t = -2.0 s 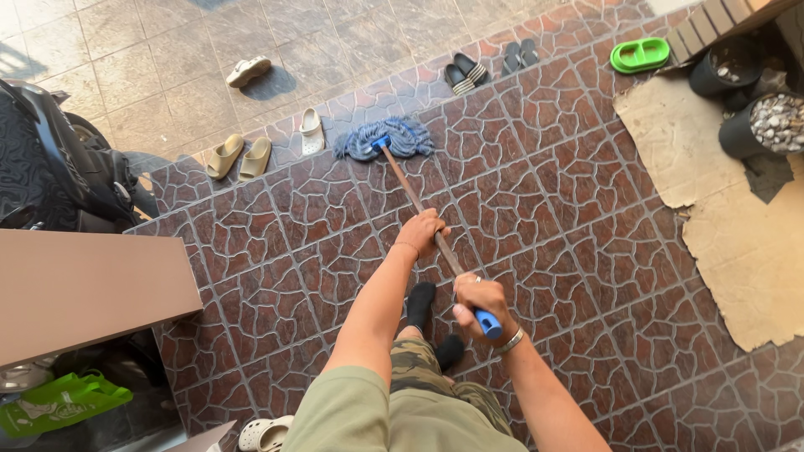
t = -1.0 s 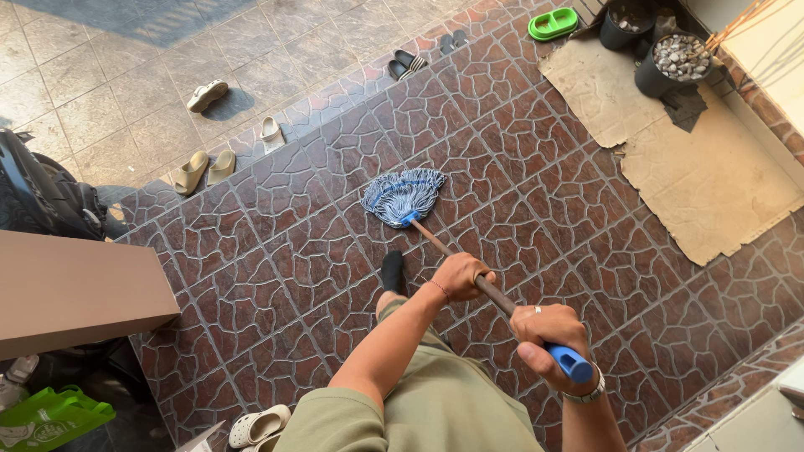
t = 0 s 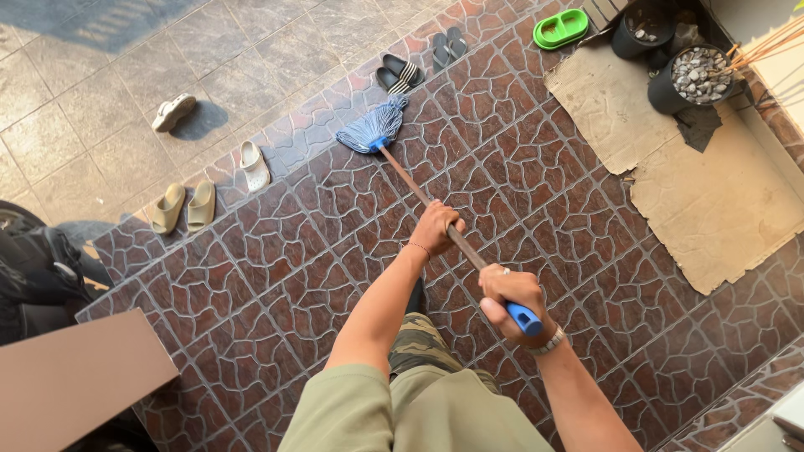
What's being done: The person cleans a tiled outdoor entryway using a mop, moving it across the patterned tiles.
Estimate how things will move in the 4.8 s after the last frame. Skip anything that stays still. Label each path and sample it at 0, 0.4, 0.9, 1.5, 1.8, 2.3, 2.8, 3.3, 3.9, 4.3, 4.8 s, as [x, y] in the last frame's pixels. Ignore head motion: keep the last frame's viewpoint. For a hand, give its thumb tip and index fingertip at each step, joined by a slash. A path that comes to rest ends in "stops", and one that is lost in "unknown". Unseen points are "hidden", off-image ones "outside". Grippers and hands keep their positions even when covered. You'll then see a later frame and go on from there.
blue string mop with brown handle: [417, 191] [476, 232] [485, 196] [625, 227] [680, 253] [654, 139] [627, 58] [558, 90] [459, 158] [375, 289] [309, 395]
left hand: [461, 224]/[451, 231] [523, 269]/[503, 275] [497, 243]/[487, 243] [621, 256]/[608, 258] [663, 287]/[652, 284] [641, 206]/[635, 201] [643, 118]/[638, 113] [612, 84]/[600, 94] [496, 120]/[490, 126] [395, 231]/[387, 233] [344, 330]/[320, 340]
right hand: [485, 301]/[505, 305] [565, 348]/[593, 352] [552, 330]/[572, 331] [786, 361]/[797, 361] outside outside outside/[803, 85] outside [601, 2]/[614, 24] [439, 178]/[455, 182] [363, 348]/[364, 328]

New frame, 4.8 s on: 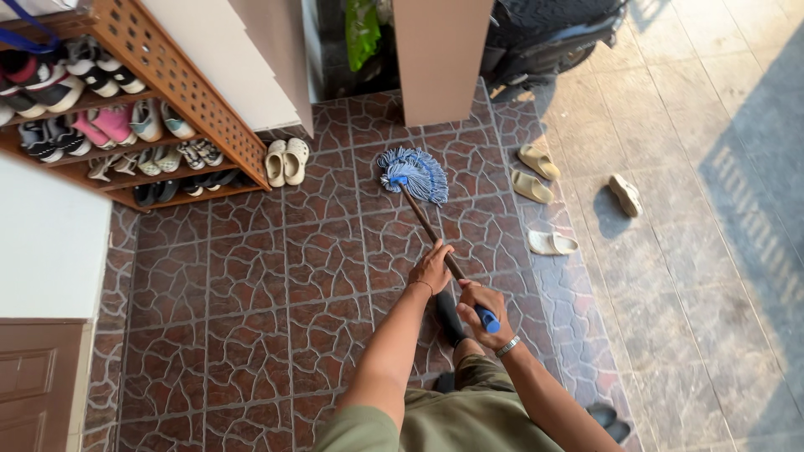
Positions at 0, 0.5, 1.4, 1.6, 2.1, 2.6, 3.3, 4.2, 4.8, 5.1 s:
blue string mop with brown handle: [427, 227] [409, 132] [349, 209] [329, 237] [315, 182] [338, 182] [328, 74] [276, 136] [199, 226] [273, 189]
left hand: [447, 271]/[450, 249] [421, 283]/[414, 276] [378, 287]/[377, 278] [370, 288]/[370, 278] [347, 276]/[348, 266] [370, 187]/[365, 191] [372, 123]/[367, 127] [307, 203]/[304, 201] [219, 292]/[221, 283] [278, 247]/[279, 240]
right hand: [461, 301]/[473, 308] [436, 177]/[448, 181] [378, 261]/[397, 269] [362, 289]/[379, 301] [360, 191]/[380, 216] [297, 177]/[316, 188] [303, 75]/[327, 102] [162, 157]/[171, 180] [4, 263]/[13, 285] [100, 199]/[106, 222]

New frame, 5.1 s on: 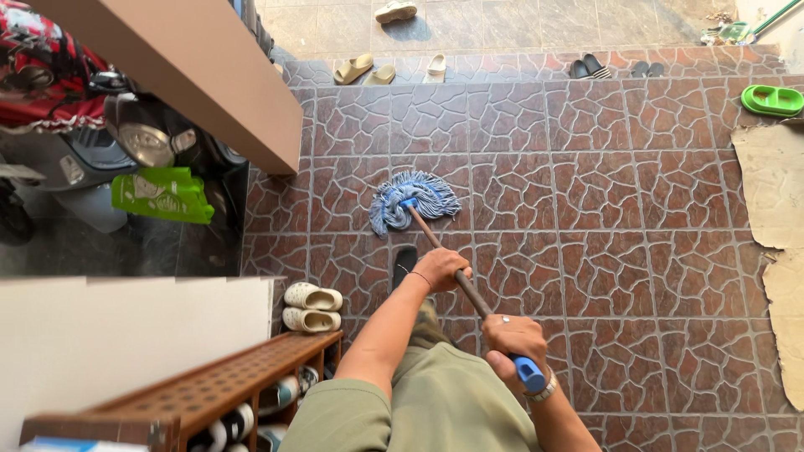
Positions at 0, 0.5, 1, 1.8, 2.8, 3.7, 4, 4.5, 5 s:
blue string mop with brown handle: [430, 235] [360, 141] [368, 134] [428, 305] [430, 116] [485, 264] [511, 347] [514, 241] [550, 112]
left hand: [468, 270]/[457, 274] [393, 184]/[387, 187] [400, 181]/[394, 180] [468, 356]/[457, 352] [428, 177]/[440, 157] [501, 327]/[489, 314] [530, 406]/[508, 393] [508, 300]/[495, 295] [522, 173]/[540, 157]
right hand: [489, 352]/[509, 356] [363, 200]/[379, 205] [366, 214]/[383, 216] outside [408, 182]/[421, 190] [488, 400]/[502, 423] outside [522, 398]/[527, 416] [554, 189]/[567, 199]

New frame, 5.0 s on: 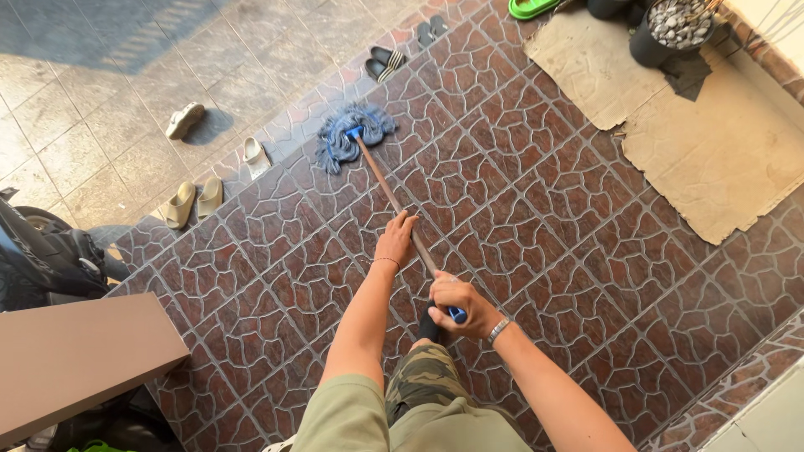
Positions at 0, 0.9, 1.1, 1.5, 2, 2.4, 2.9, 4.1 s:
blue string mop with brown handle: [392, 198] [605, 334] [632, 369] [592, 307] [476, 180] [460, 157] [534, 230] [442, 299]
left hand: [410, 240]/[415, 217] [628, 332]/[607, 340] [644, 364]/[619, 371] [597, 320]/[579, 325] [490, 212]/[495, 200] [499, 199]/[487, 189] [595, 224]/[572, 237] [500, 282]/[493, 281]
right hand: [433, 310]/[449, 313] outside outside outside [566, 266]/[579, 272] [549, 247]/[561, 240] outside [653, 274]/[638, 284]

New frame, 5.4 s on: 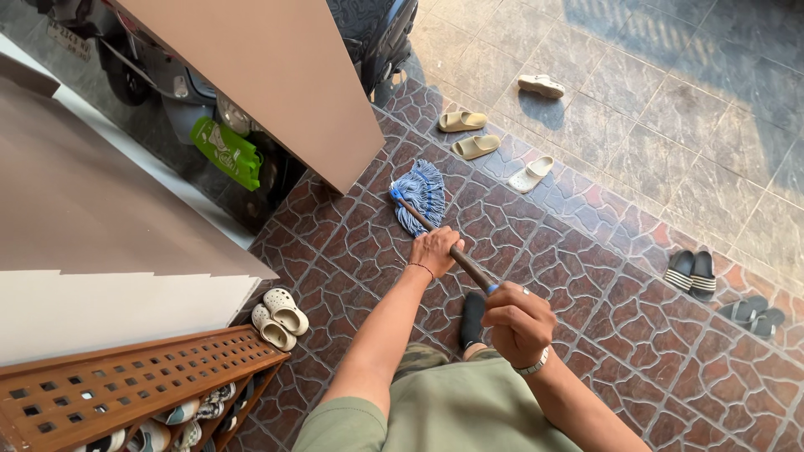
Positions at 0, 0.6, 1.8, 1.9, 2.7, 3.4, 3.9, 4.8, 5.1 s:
blue string mop with brown handle: [426, 223] [418, 164] [416, 158] [431, 180] outside outside outside outside outside
left hand: [461, 241]/[451, 245] [441, 190]/[431, 193] [445, 211]/[439, 203] [454, 235]/[449, 225] outside [546, 450]/[547, 441] [589, 348]/[602, 344] [525, 448]/outside outside
right hand: [496, 306]/[488, 315] [458, 235]/[457, 241] [383, 174]/[386, 177] [392, 200]/[395, 207] outside outside [710, 420]/[697, 433] outside outside

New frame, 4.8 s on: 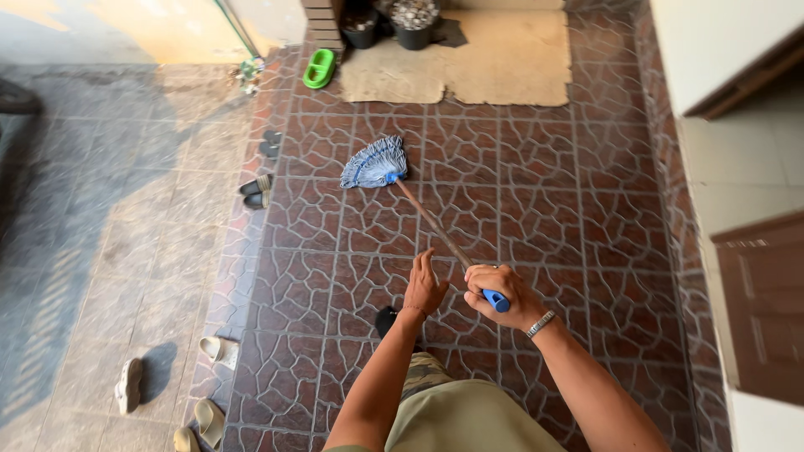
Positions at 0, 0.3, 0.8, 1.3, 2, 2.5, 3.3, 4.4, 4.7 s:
blue string mop with brown handle: [431, 221] [524, 257] [648, 271] [702, 156] [793, 28] outside [753, 21] [542, 203] [477, 219]
left hand: [445, 281]/[431, 248] [560, 290]/[552, 275] [647, 333]/[654, 332] [671, 227]/[671, 226] [659, 161]/[656, 144] [684, 121]/[676, 112] [679, 164]/[665, 156] [551, 193]/[542, 196] [476, 263]/[443, 260]
right hand: [467, 295]/[485, 295] [611, 338]/[612, 353] outside outside/[801, 237] [794, 83]/[798, 100] [718, 27]/[726, 35] [728, 107]/[744, 109] [706, 88]/[695, 102] [562, 203]/[566, 202]

